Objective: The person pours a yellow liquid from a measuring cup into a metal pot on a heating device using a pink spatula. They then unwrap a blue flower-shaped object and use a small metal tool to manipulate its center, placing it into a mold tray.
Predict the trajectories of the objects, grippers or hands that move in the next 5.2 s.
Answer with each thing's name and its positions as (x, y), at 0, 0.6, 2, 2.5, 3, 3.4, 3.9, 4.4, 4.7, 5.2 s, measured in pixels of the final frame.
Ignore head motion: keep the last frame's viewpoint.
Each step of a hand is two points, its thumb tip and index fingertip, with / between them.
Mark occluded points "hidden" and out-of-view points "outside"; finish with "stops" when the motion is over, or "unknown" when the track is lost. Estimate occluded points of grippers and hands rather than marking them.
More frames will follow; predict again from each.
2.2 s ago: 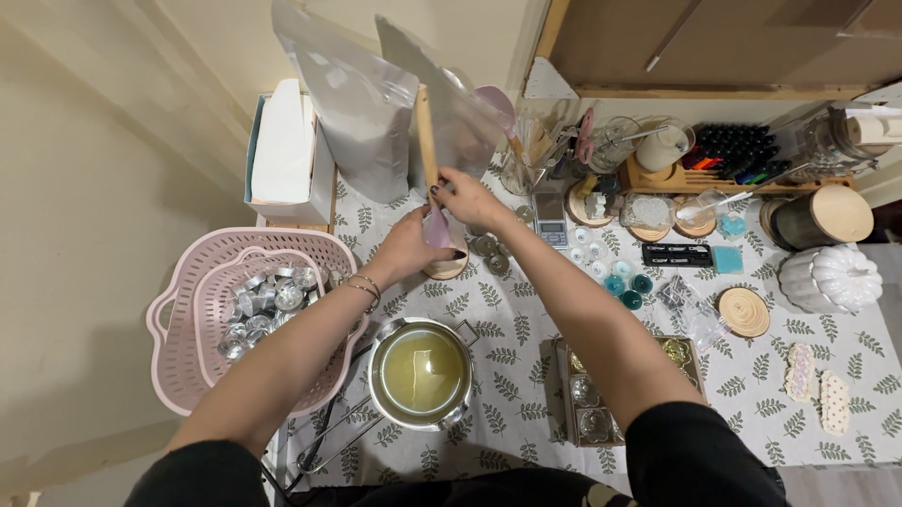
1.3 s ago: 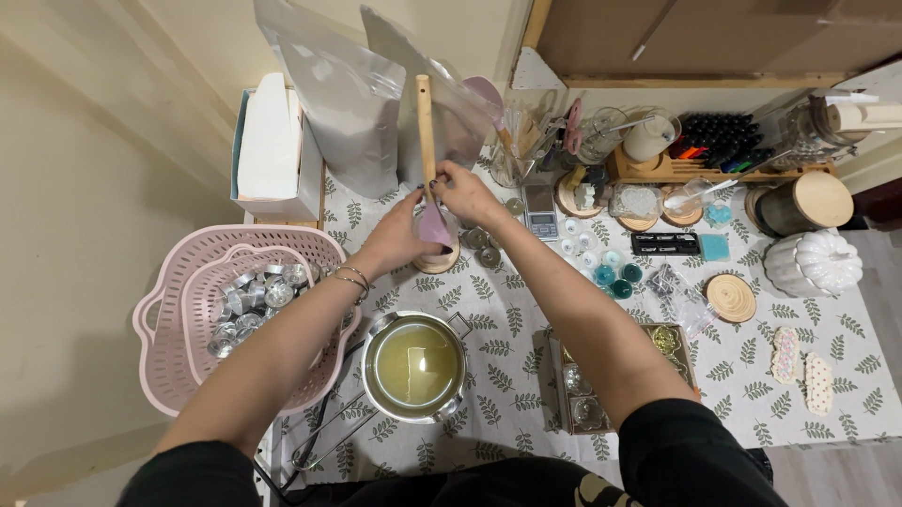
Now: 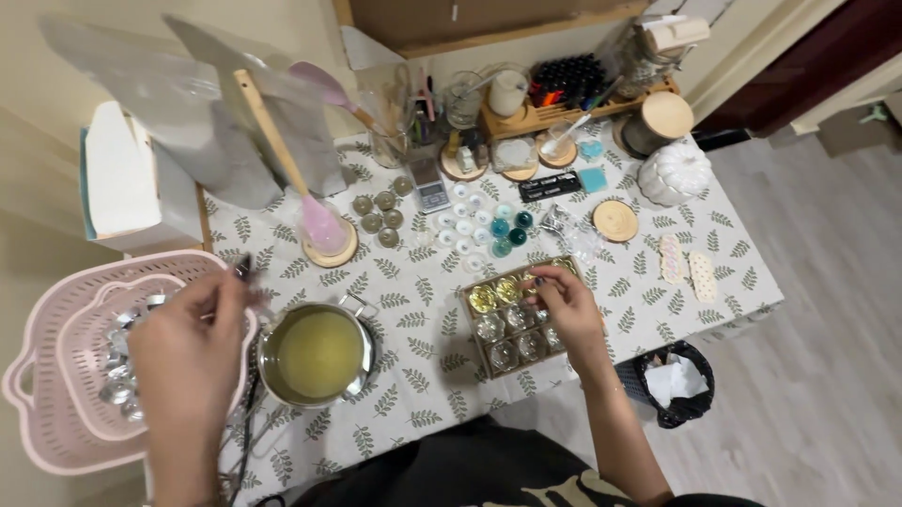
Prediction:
clear silicone mold with blue wax flowers: (592, 149) (592, 149) (594, 146) (592, 217) (530, 261) (519, 289) (533, 290) (541, 273) (547, 274) (550, 275)
left hand: (246, 279)/(242, 259) (486, 244)/(480, 216) (543, 188)/(534, 175) (553, 228)/(548, 213) (482, 265)/(491, 253) (462, 287)/(478, 279) (482, 292)/(489, 278) (495, 277)/(494, 258) (501, 277)/(500, 260) (507, 280)/(503, 262)
right hand: (541, 283)/(530, 270) (605, 219)/(606, 216) (591, 154)/(599, 140) (590, 236)/(565, 214) (548, 257)/(528, 235) (542, 270)/(522, 250) (554, 275)/(536, 251) (551, 268)/(528, 252) (555, 269)/(535, 256) (558, 271)/(536, 257)

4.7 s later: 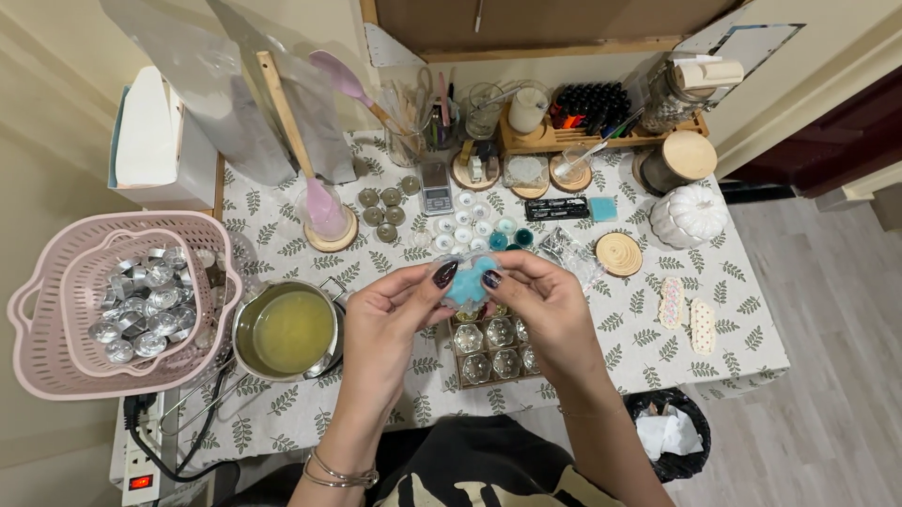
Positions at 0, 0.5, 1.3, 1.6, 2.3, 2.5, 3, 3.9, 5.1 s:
clear silicone mold with blue wax flowers: (471, 282) (473, 282) (475, 279) (476, 279) (477, 281) (476, 282) (479, 277) (479, 281) (488, 294)
left hand: (438, 280)/(447, 265) (441, 283)/(449, 267) (448, 289)/(450, 264) (451, 290)/(452, 266) (451, 292)/(454, 269) (451, 292)/(452, 268) (439, 282)/(449, 261) (435, 284)/(452, 275) (457, 290)/(456, 291)
right hand: (493, 281)/(479, 267) (496, 284)/(481, 268) (502, 291)/(486, 268) (498, 293)/(481, 282) (497, 296)/(486, 287) (497, 297)/(486, 288) (511, 285)/(486, 281) (515, 285)/(490, 283) (491, 303)/(476, 291)

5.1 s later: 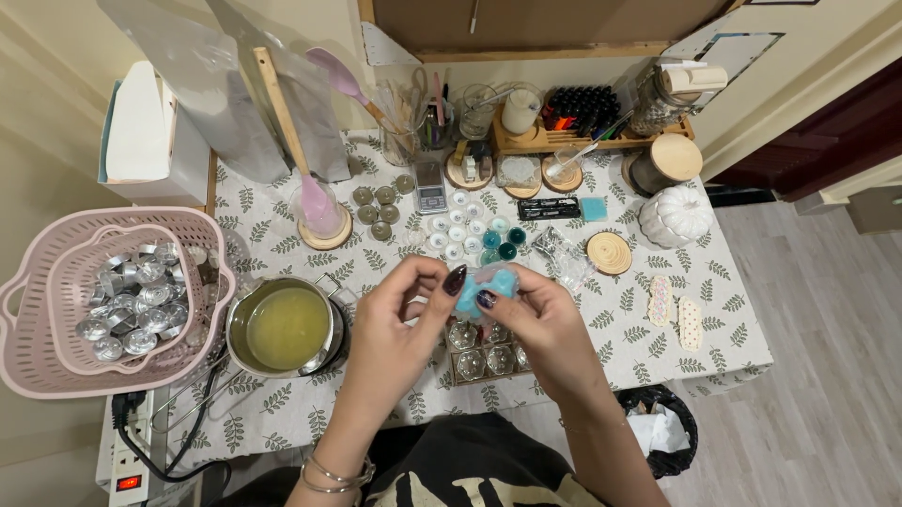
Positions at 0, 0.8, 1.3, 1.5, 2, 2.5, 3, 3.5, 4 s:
clear silicone mold with blue wax flowers: (485, 290) (483, 288) (477, 284) (472, 279) stops
left hand: (455, 285)/(453, 287) (449, 283)/(458, 287) (442, 278)/(451, 278) stops
right hand: (488, 299)/(473, 288) (489, 299)/(473, 288) (484, 296)/(465, 281) (491, 286)/(468, 267) (492, 285)/(467, 269) (500, 287)/(477, 270) (501, 292)/(479, 282) (500, 293)/(483, 289) (501, 291)/(482, 266)

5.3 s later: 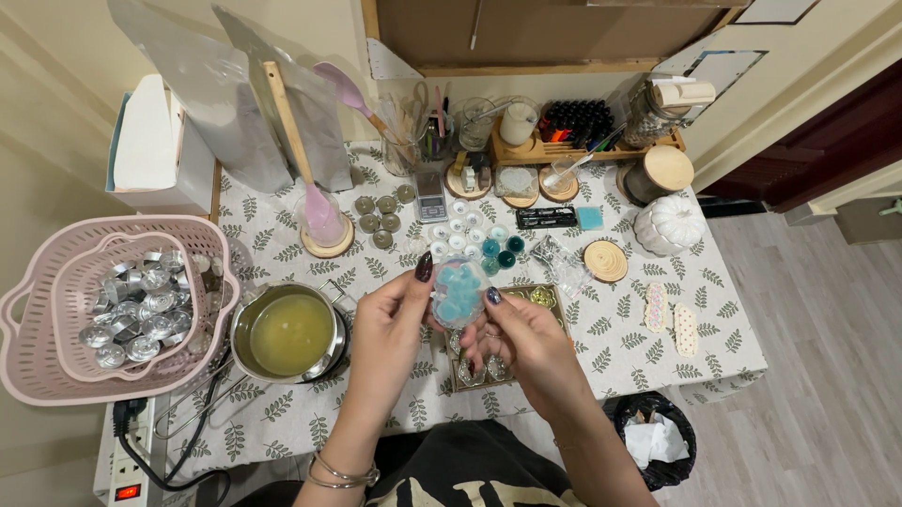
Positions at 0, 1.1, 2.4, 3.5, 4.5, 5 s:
clear silicone mold with blue wax flowers: (458, 292) (464, 291) (472, 297) (459, 276) (461, 284) (418, 282)
left hand: (426, 276)/(453, 283) (437, 288)/(464, 284) (456, 291)/(470, 271) (448, 296)/(452, 239) (444, 293)/(452, 252) (395, 285)/(405, 262)
right hand: (496, 298)/(472, 321) (493, 303)/(483, 294) (495, 293)/(493, 273) (485, 277)/(474, 251) (480, 283)/(468, 256) (430, 322)/(423, 307)

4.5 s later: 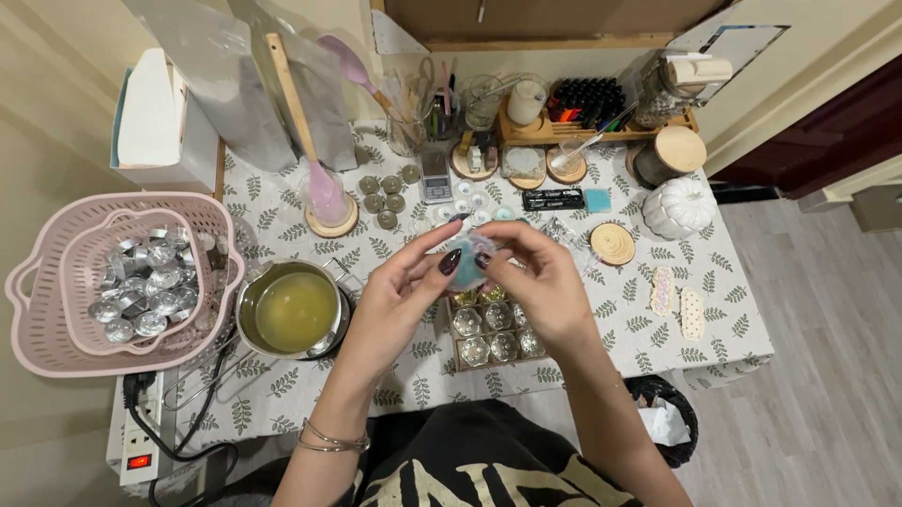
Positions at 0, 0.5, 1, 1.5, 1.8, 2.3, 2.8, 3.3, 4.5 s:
clear silicone mold with blue wax flowers: (467, 262) (423, 260) (400, 268) (410, 263) (408, 262) (394, 270) (393, 276) (391, 280) (426, 295)
small blue wax flower: hidden hidden hidden hidden hidden (403, 343) hidden hidden (527, 240)
left hand: (450, 270)/(458, 230) (400, 263)/(411, 241) (375, 270)/(384, 249) (388, 266)/(397, 246) (389, 261)/(399, 243) (369, 273)/(381, 253) (368, 280)/(380, 258) (365, 284)/(377, 260) (414, 295)/(415, 291)
right hand: (486, 262)/(475, 235) (434, 304)/(428, 289) (427, 313)/(422, 302) (449, 282)/(445, 276) (449, 287)/(446, 283) (432, 305)/(427, 303) (416, 350)/(412, 341) (414, 345)/(410, 331) (541, 255)/(525, 230)

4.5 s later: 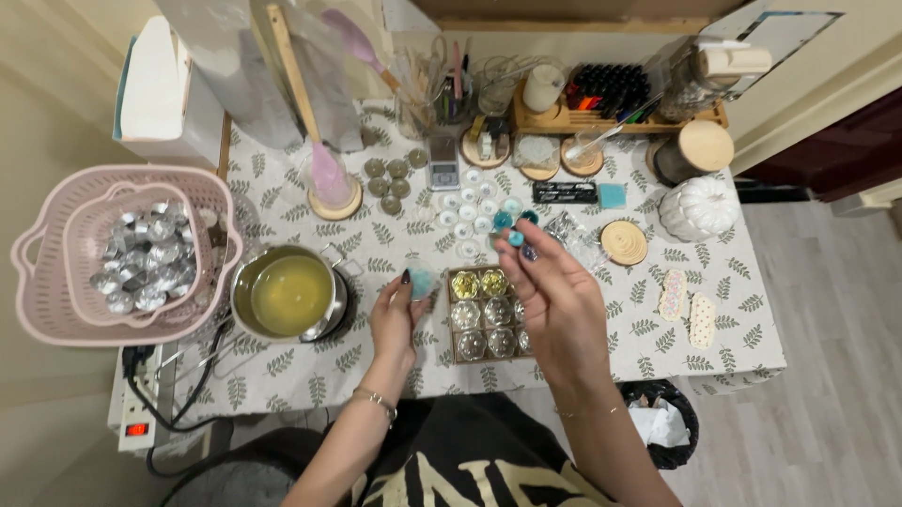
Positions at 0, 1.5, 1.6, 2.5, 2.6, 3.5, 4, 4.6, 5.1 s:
clear silicone mold with blue wax flowers: (419, 283) (396, 306) stops
small blue wax flower: (516, 239) (485, 267) (486, 268) hidden hidden hidden (441, 313) (530, 304) (528, 216)
left hand: (406, 283)/(408, 278) (408, 347)/(399, 346) (410, 346)/(400, 344) (361, 318)/(381, 333) (340, 324)/(362, 338) (259, 329)/(285, 341) (357, 303)/(372, 313) (478, 291)/(482, 289) (480, 274)/(478, 255)
right hand: (530, 257)/(516, 228) (501, 272)/(487, 256) (502, 273)/(487, 257) (400, 329)/(394, 300) (398, 329)/(389, 297) (407, 300)/(402, 293) (406, 316)/(388, 298) (495, 298)/(490, 286) (515, 218)/(518, 212)

